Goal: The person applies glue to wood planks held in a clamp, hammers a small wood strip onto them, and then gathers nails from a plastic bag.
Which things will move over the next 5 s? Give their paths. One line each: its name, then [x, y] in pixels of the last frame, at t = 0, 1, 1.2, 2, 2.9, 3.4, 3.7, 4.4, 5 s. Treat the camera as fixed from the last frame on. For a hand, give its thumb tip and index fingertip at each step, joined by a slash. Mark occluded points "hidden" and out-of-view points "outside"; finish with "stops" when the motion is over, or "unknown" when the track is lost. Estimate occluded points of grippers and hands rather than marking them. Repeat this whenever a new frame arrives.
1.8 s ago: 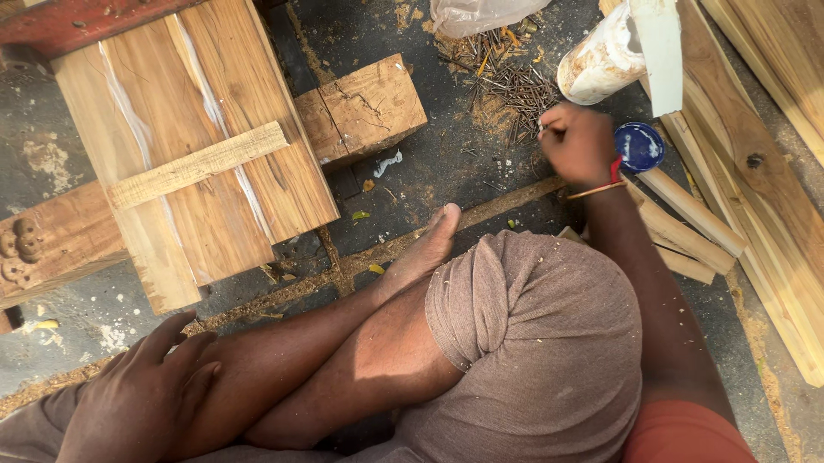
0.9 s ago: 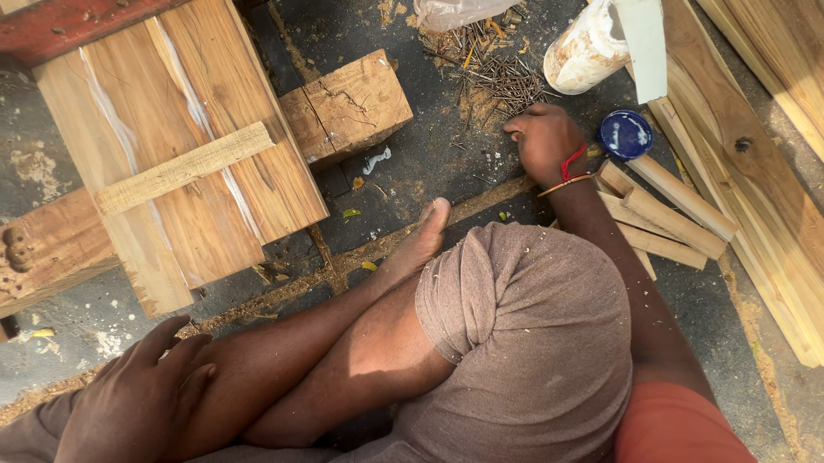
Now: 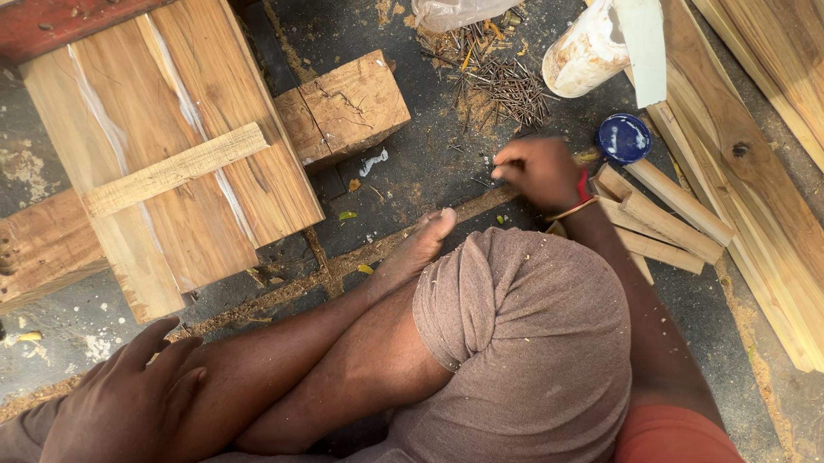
claw hammer with red and blue handle: hidden hidden hidden [619, 311] [701, 276] [790, 239] [311, 87] [263, 169] [236, 168]
small metal nail: [494, 158] outside outside [229, 155] [230, 148] [231, 143] [229, 150] [242, 149] [244, 147]
left hand: [195, 376]/[190, 343] outside outside [234, 149]/[229, 145] [213, 150]/[206, 142] [231, 144]/[227, 135] [234, 152]/[230, 144] [241, 149]/[240, 146] [240, 146]/[242, 144]
right hand: [494, 168]/[499, 162] outside/[457, 454] outside [565, 315]/[569, 303] [623, 362]/[639, 326] [750, 316]/[768, 302] [405, 303]/[373, 171] [334, 217]/[276, 164] [319, 220]/[249, 176]

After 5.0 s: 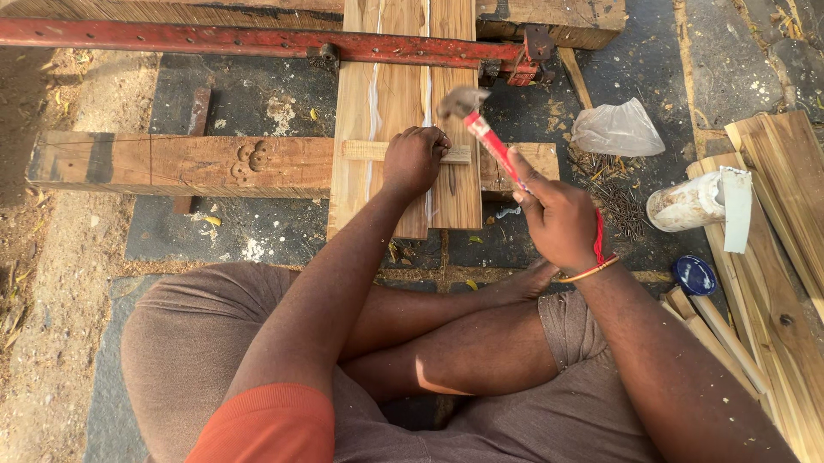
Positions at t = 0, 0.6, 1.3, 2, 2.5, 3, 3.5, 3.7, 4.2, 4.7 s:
claw hammer with red and blue handle: [494, 147] [480, 167] [507, 161] [503, 161] [500, 157] [499, 148] [484, 156] stops
left hand: [443, 148]/[443, 148] [441, 149]/[441, 149] [413, 163]/[418, 141] [411, 163]/[419, 141] [410, 162]/[418, 143] [413, 161]/[418, 140] [413, 159]/[417, 139] stops

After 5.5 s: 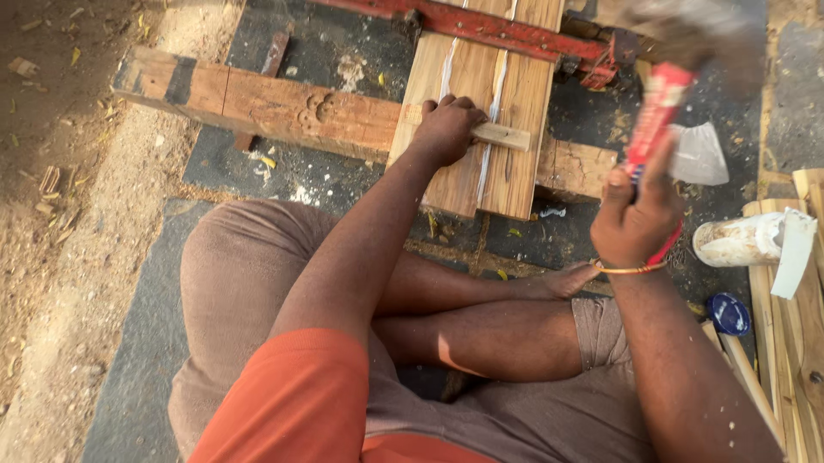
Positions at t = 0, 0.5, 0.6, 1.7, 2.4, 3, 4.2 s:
claw hammer with red and blue handle: [654, 118] [666, 116] [547, 157] [558, 159] [560, 139] [580, 121] [650, 120]
right hand: [604, 176]/[628, 135] [614, 172]/[650, 129] [577, 193]/[579, 147] [570, 199]/[567, 154] [570, 190]/[584, 143] [581, 182]/[607, 132] [611, 180]/[647, 148]

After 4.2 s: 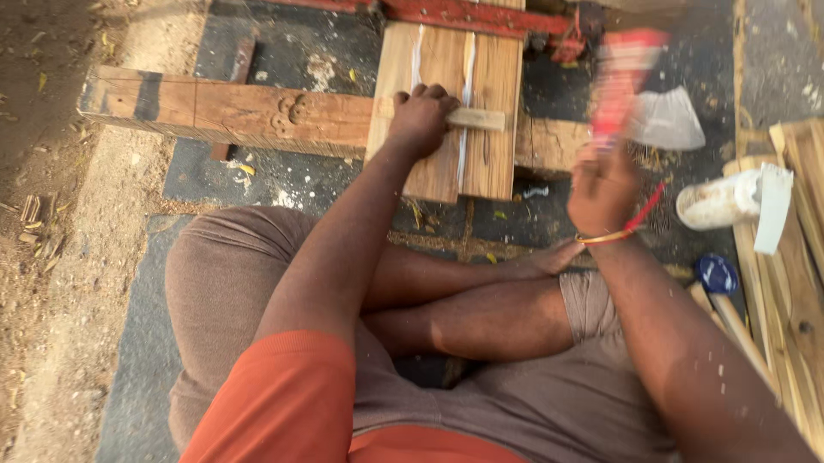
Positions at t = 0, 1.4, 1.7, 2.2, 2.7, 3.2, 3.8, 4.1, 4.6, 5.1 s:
claw hammer with red and blue handle: [619, 93] [603, 111] [645, 100] outside outside outside [644, 94] [523, 144] [524, 135] [507, 148]
left hand: [444, 130]/[454, 109] [398, 121]/[406, 104] [397, 119]/[405, 101] [490, 141]/[490, 128] [573, 218]/[576, 217] [542, 167]/[550, 156] [467, 110]/[471, 106] [472, 108]/[470, 108] [472, 109]/[468, 111] [472, 113]/[465, 114]
right hand: [586, 157]/[620, 121] [601, 164]/[649, 113] [632, 159]/[663, 121] outside outside [813, 197]/[796, 188] [589, 166]/[587, 151] [510, 191]/[508, 194] [506, 187]/[538, 145] [501, 190]/[529, 143]

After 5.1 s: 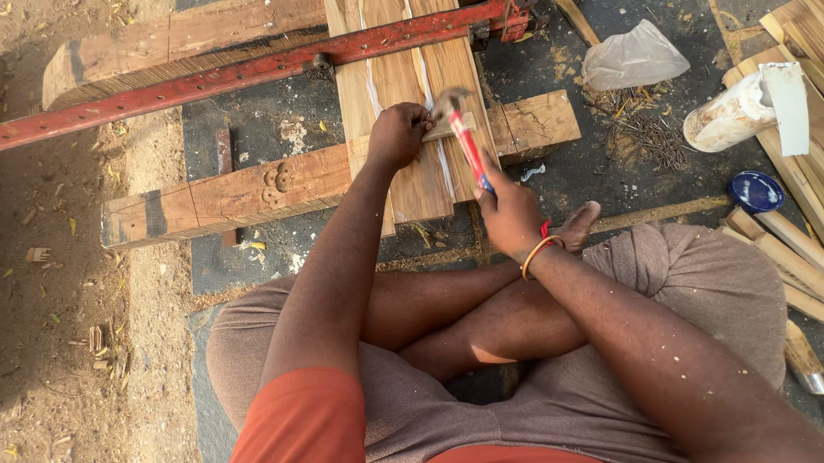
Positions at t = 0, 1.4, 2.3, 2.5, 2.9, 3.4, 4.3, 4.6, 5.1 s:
claw hammer with red and blue handle: [469, 148] [499, 135] [502, 132] [503, 132] [507, 128] [505, 132] [502, 126] [545, 69] [536, 74]
left hand: [432, 124]/[426, 127] [376, 157]/[370, 136] [407, 162]/[412, 145] [405, 162]/[409, 149] [335, 161]/[328, 157] [408, 135]/[409, 135] [395, 142]/[401, 128] stops
right hand: [480, 186]/[486, 136] [491, 184]/[495, 166] [493, 182]/[498, 171] [493, 180]/[498, 172] [494, 179]/[500, 175] [494, 181]/[500, 177] [504, 173]/[524, 123] [521, 148]/[556, 96] [518, 152]/[548, 99]

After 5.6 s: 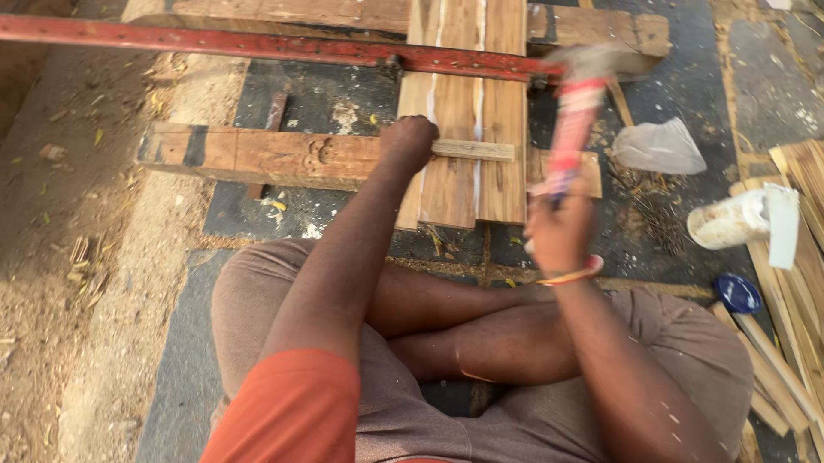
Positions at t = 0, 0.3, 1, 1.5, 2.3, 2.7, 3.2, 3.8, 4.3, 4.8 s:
claw hammer with red and blue handle: [573, 129] [531, 164] [512, 154] [489, 172] [539, 181] [498, 213] [595, 178] [547, 159] [450, 177] [460, 154]
small metal nail: hidden hidden hidden hidden hidden [573, 225] [500, 184] [405, 131] [409, 138] [409, 141]
left hand: [426, 149]/[431, 144] [422, 143]/[425, 142] [418, 150]/[422, 143] [420, 152]/[426, 143] [449, 168]/[451, 141] [566, 231]/[561, 225] [555, 219]/[560, 212] [404, 132]/[405, 125] [406, 137]/[407, 136] [404, 140]/[403, 141]
right hand: [540, 191]/[563, 166] [521, 200]/[542, 187] [515, 209]/[524, 192] [500, 217]/[511, 202] [535, 255]/[533, 238] [544, 313]/[527, 273] [591, 272]/[577, 239] [533, 228]/[529, 215] [450, 228]/[465, 181] [452, 210]/[471, 165]

